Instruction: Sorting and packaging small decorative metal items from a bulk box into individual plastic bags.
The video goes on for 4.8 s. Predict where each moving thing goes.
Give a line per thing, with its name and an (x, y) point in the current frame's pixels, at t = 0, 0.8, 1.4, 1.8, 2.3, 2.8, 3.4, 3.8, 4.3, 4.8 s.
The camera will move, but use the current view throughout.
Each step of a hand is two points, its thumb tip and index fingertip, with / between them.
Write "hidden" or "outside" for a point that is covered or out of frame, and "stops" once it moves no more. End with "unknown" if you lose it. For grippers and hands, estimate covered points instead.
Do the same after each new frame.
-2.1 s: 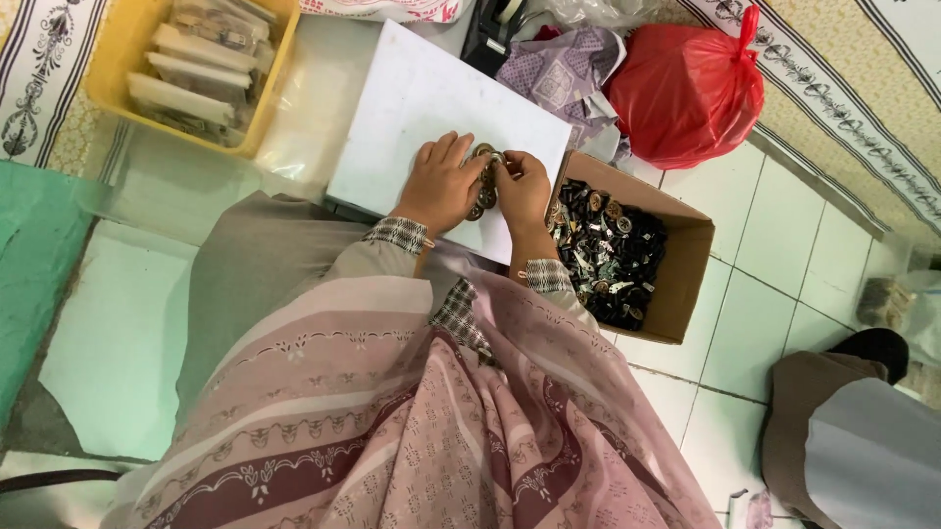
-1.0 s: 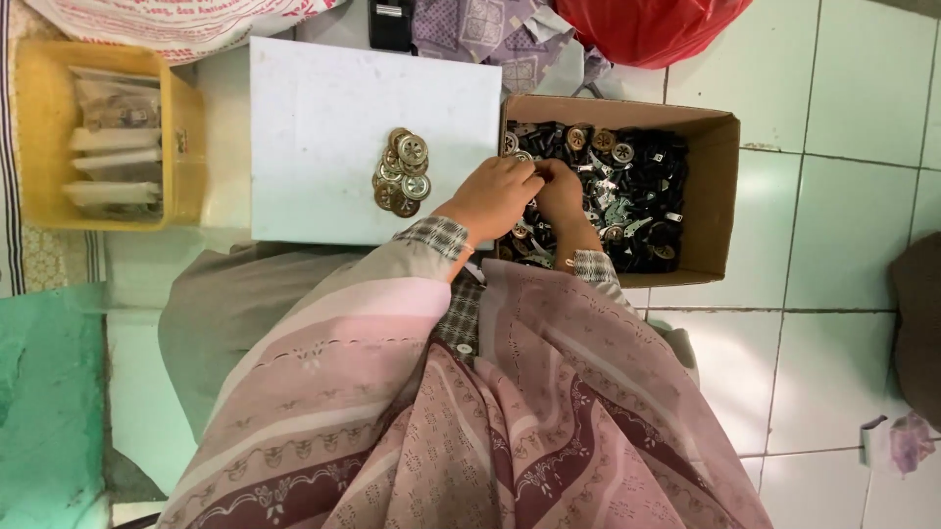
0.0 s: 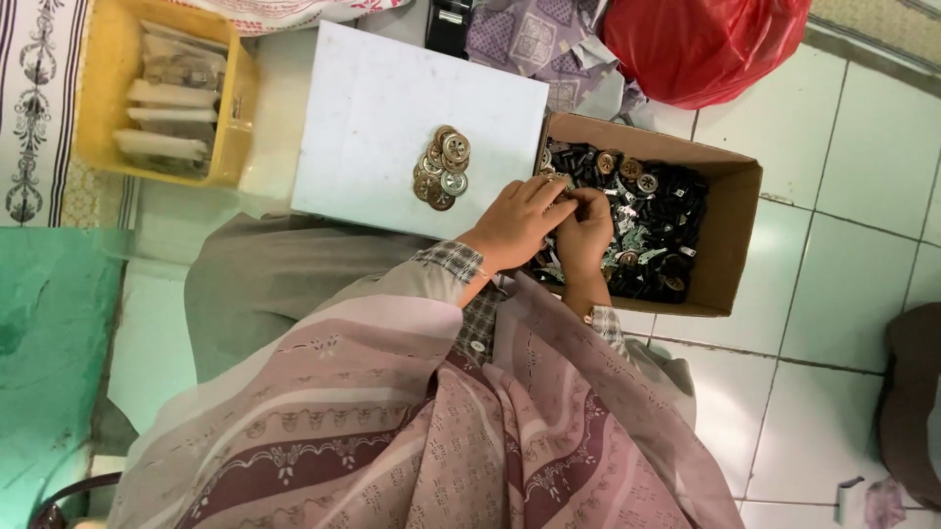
small clear plastic bag: hidden hidden hidden hidden hidden hidden hidden (252, 195) (271, 191) (267, 202)
left hand: (544, 217)/(574, 203) (395, 191)/(405, 162) (391, 180)/(401, 155) (305, 188)/(296, 198) (242, 263)/(242, 253) (248, 259)/(245, 244) (256, 265)/(258, 252) (260, 267)/(259, 252) (255, 203)/(248, 192) (252, 202)/(244, 207)
right hand: (569, 196)/(576, 196) (426, 154)/(426, 142) (416, 158)/(408, 153) (358, 219)/(351, 216) (292, 182)/(291, 177) (289, 190)/(299, 189) (282, 171)/(275, 173) (281, 181)/(288, 172) (295, 170)/(296, 165) (288, 199)/(284, 194)

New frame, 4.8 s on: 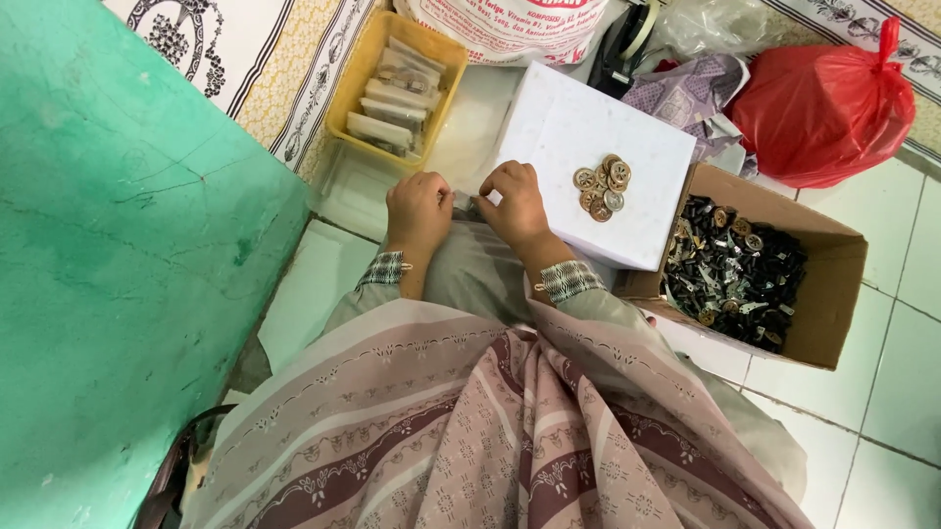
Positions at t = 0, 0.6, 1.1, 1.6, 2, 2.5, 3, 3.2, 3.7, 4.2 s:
small clear plastic bag: (465, 197) (473, 189) (541, 216) (559, 256) (561, 261) (549, 278) (558, 273) (569, 279) (584, 293) (570, 291)
left hand: (449, 195)/(445, 197) (446, 202)/(443, 203) (439, 197)/(438, 201) (463, 181)/(466, 156) (499, 212)/(483, 211) (472, 197)/(461, 174) (573, 338)/(571, 289) (561, 312)/(561, 307) (588, 348)/(581, 328) (586, 344)/(585, 343)
right hand: (482, 198)/(485, 192) (500, 195)/(498, 193) (577, 248)/(590, 256) (586, 285)/(587, 280) (586, 300)/(582, 295) (583, 314)/(581, 311) (588, 313)/(594, 309) (595, 327)/(610, 327) (593, 347)/(609, 353) (591, 352)/(596, 350)

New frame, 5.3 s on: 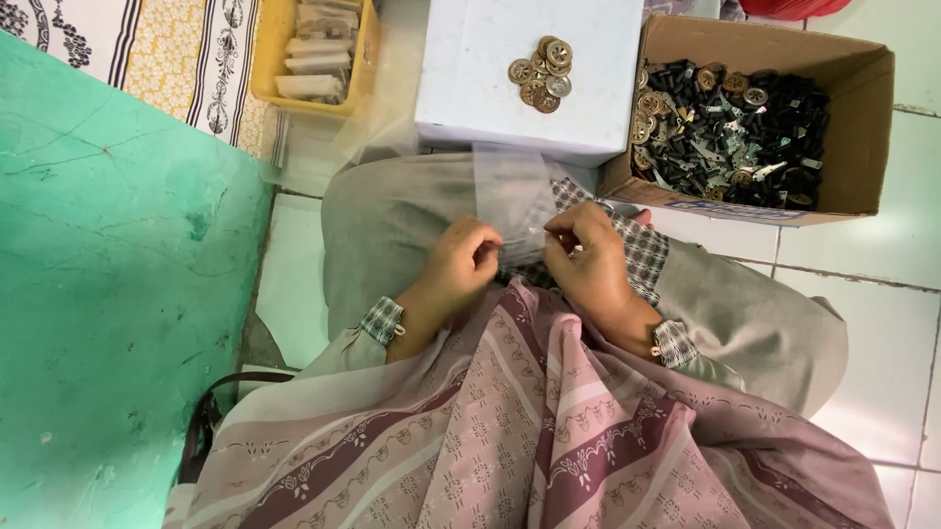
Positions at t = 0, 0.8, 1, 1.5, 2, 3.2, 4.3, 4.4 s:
small clear plastic bag: (512, 203) (480, 182) (494, 178) (535, 166) (526, 199) (515, 171) (497, 179) (506, 182)
round silver metal ornament: (559, 85) (559, 85) (559, 85) (559, 85) (549, 99) (517, 176) hidden hidden
left hand: (492, 245)/(500, 240) (494, 234)/(506, 228) (514, 230)/(519, 234) (519, 170)/(526, 176) (499, 202)/(521, 192) (499, 182)/(524, 163) (460, 176)/(492, 150) (463, 183)/(496, 153)
right hand: (551, 234)/(548, 229) (537, 241)/(531, 228) (536, 235)/(541, 222) (546, 193)/(549, 157) (552, 106)/(558, 91) (532, 172)/(533, 173) (543, 125)/(557, 106) (550, 119)/(556, 103)

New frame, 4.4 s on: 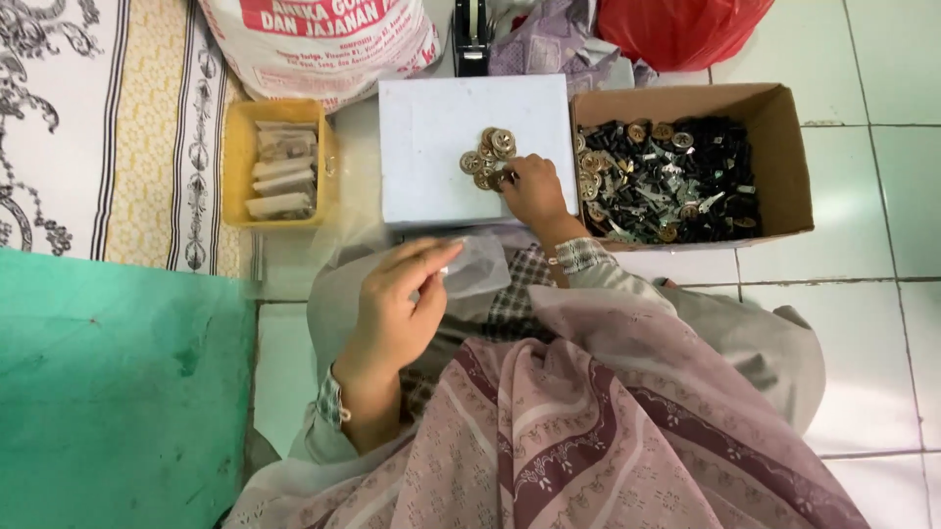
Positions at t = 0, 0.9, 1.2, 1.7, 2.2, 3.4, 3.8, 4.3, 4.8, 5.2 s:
small clear plastic bag: (476, 266) (451, 246) (455, 261) (458, 243) (474, 239) (465, 253) (468, 251) (490, 253) (475, 258) (481, 246)
round gold metal ornament: (470, 162) (470, 162) (470, 162) (470, 162) (470, 162) (466, 186) (464, 265) hidden hidden hidden
left hand: (436, 273)/(462, 242) (417, 251)/(435, 219) (415, 271)/(434, 239) (428, 249)/(442, 218) (437, 246)/(454, 214) (439, 270)/(453, 238) (459, 265)/(474, 234) (453, 254)/(474, 221) (455, 270)/(471, 235) (452, 253)/(470, 219)
right hand: (507, 183)/(510, 168) (506, 189)/(505, 181) (483, 183)/(503, 175) (501, 188)/(504, 178) (501, 215)/(499, 207) (478, 191)/(478, 181) (479, 262)/(473, 266) (536, 193)/(533, 187) (505, 151)/(518, 134) (514, 154)/(515, 149)

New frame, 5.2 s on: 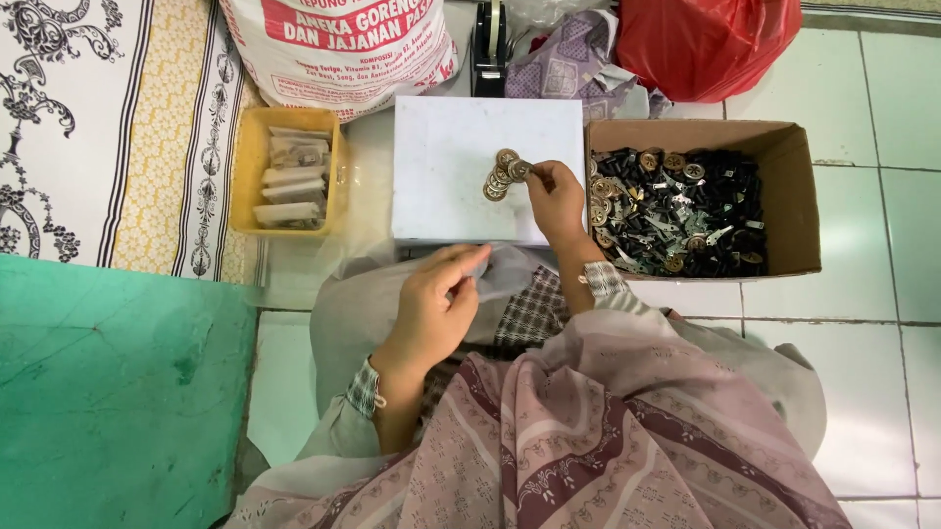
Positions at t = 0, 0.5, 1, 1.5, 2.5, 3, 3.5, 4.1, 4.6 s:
small clear plastic bag: (500, 275) (509, 263) (507, 284) (496, 288) (525, 302) (506, 287) (505, 281) (523, 277) (535, 317)
round gold metal ornament: (506, 159) (506, 159) (506, 159) (506, 159) (506, 159) (508, 161) (506, 164) (514, 280) hidden
left hand: (469, 280)/(490, 247) (479, 270)/(494, 242) (472, 287)/(493, 256) (472, 291)/(489, 261) (483, 290)/(515, 287) (468, 294)/(500, 274) (473, 283)/(497, 261) (485, 282)/(508, 256) (485, 314)/(516, 287)
right hand: (533, 177)/(533, 173) (529, 256)/(528, 241) (538, 201)/(539, 192) (520, 188)/(535, 170) (560, 242)/(559, 236) (518, 172)/(526, 159) (514, 169)/(516, 162) (554, 270)/(557, 260) (545, 230)/(544, 223)

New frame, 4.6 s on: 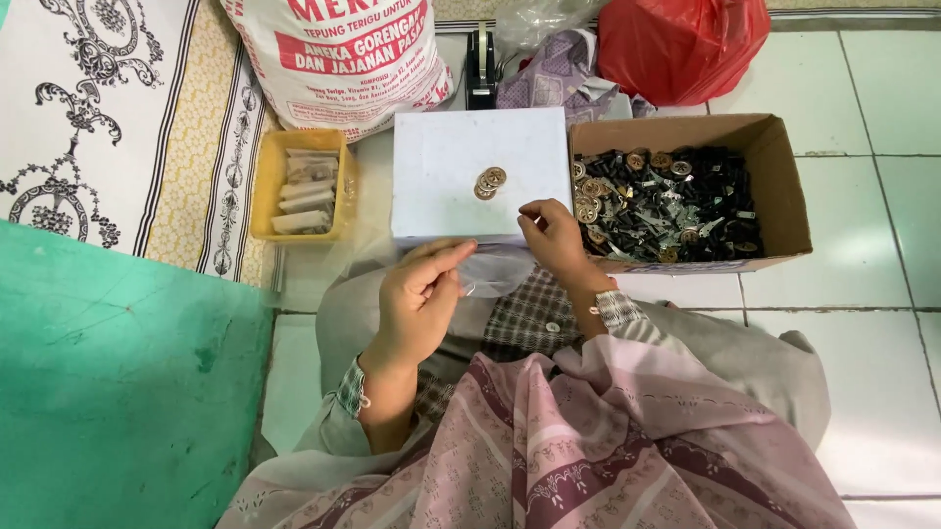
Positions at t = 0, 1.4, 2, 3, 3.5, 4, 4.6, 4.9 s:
small clear plastic bag: (493, 272) (488, 282) (495, 282) (478, 270) (483, 281) (480, 266) (483, 201) (466, 216)
round gold metal ornament: (494, 176) (509, 191) (492, 285) hidden hidden hidden hidden hidden
round gold metal ornament: hidden (490, 170) (490, 170) (496, 174) (498, 173) (471, 253) hidden hidden
left hand: (448, 272)/(472, 242) (462, 287)/(486, 290) (468, 283)/(491, 259) (460, 279)/(478, 252) (466, 295)/(483, 266) (464, 262)/(479, 233) (437, 201)/(458, 165) (431, 208)/(447, 176)
right hand: (523, 217)/(522, 211) (520, 197)/(524, 185) (515, 268)/(513, 259) (497, 184)/(501, 167) (500, 180)/(504, 164) (492, 253)/(483, 252) (549, 198)/(548, 194) (510, 185)/(512, 178)

